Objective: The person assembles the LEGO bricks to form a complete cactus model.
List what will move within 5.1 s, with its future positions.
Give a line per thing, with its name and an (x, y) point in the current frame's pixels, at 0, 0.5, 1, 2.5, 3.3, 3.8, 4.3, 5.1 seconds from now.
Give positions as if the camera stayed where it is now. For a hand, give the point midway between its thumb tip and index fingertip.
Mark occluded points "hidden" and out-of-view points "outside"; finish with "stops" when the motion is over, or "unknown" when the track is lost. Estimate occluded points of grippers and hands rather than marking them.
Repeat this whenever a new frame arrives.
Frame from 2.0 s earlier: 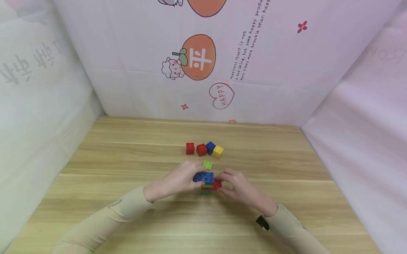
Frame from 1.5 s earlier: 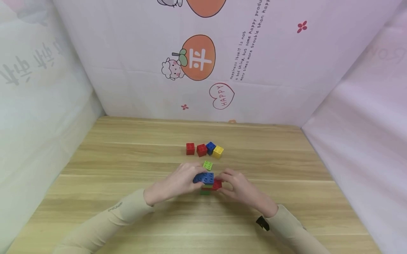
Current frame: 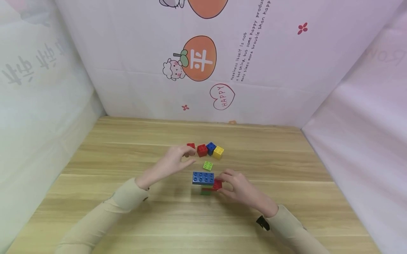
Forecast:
red square LEGO brick: (191, 148) (191, 149) (191, 149) (190, 149) (188, 148) (188, 152) (187, 160) (190, 167)
left hand: (201, 158) (192, 150) (192, 150) (193, 147) (190, 147) (190, 151) (190, 159) (193, 166)

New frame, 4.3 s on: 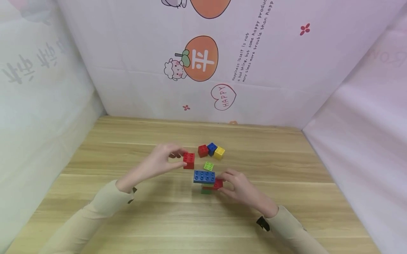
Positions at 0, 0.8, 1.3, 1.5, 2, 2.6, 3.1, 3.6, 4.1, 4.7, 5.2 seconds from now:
red square LEGO brick: (189, 161) (192, 168) (194, 169) stops
left hand: (191, 160) (195, 167) (196, 168) (196, 168) (198, 169) (198, 170) (198, 170) (197, 171) (198, 172) stops
right hand: (221, 185) (220, 183) (220, 183) (219, 182) (214, 178) stops

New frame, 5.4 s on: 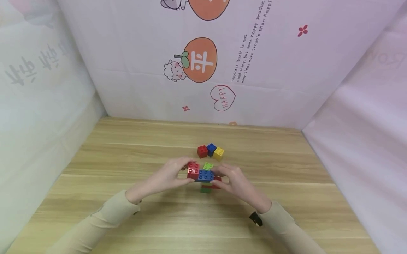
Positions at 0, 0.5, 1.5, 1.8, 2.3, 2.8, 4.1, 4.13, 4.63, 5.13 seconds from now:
multicolored LEGO cactus assembly: (205, 181) (205, 180) (205, 180) (204, 180) (201, 180) (198, 178) stops
red square LEGO brick: (193, 170) (194, 170) (193, 170) (192, 170) (188, 170) (186, 169) stops
left hand: (200, 171) (203, 174) (206, 178) (205, 178) (202, 178) (199, 177) stops
right hand: (214, 178) (214, 177) (214, 177) (218, 172) (219, 168) (216, 168) (212, 169) (212, 169) (214, 169) (219, 169)

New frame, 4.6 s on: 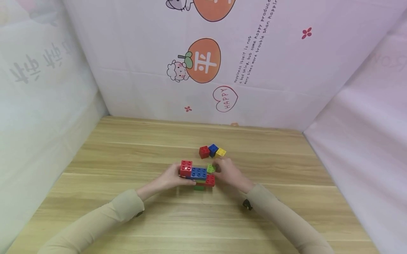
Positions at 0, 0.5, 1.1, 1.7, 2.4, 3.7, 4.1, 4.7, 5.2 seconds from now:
lime green square LEGO piece: (211, 169) (216, 168) (218, 169) (219, 174) (217, 178) stops
right hand: (216, 170) (221, 170) (224, 171) (223, 176) (221, 180) stops

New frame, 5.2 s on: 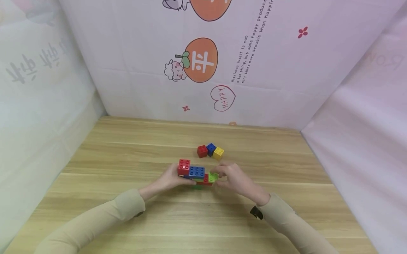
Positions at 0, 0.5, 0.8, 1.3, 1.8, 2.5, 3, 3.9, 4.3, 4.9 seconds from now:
right hand: (217, 179) (218, 176) (220, 168) (224, 160) (225, 154) (225, 152) (224, 154) (225, 155) stops

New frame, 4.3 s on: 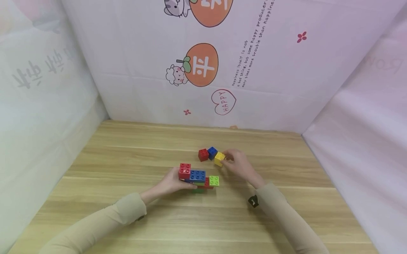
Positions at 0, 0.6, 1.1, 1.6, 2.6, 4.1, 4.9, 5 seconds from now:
yellow square LEGO brick: (219, 159) (218, 160) (218, 163) (219, 165) (222, 168) (220, 173) stops
right hand: (225, 159) (224, 160) (224, 163) (226, 165) (228, 169) (226, 173) (227, 176) (226, 176)

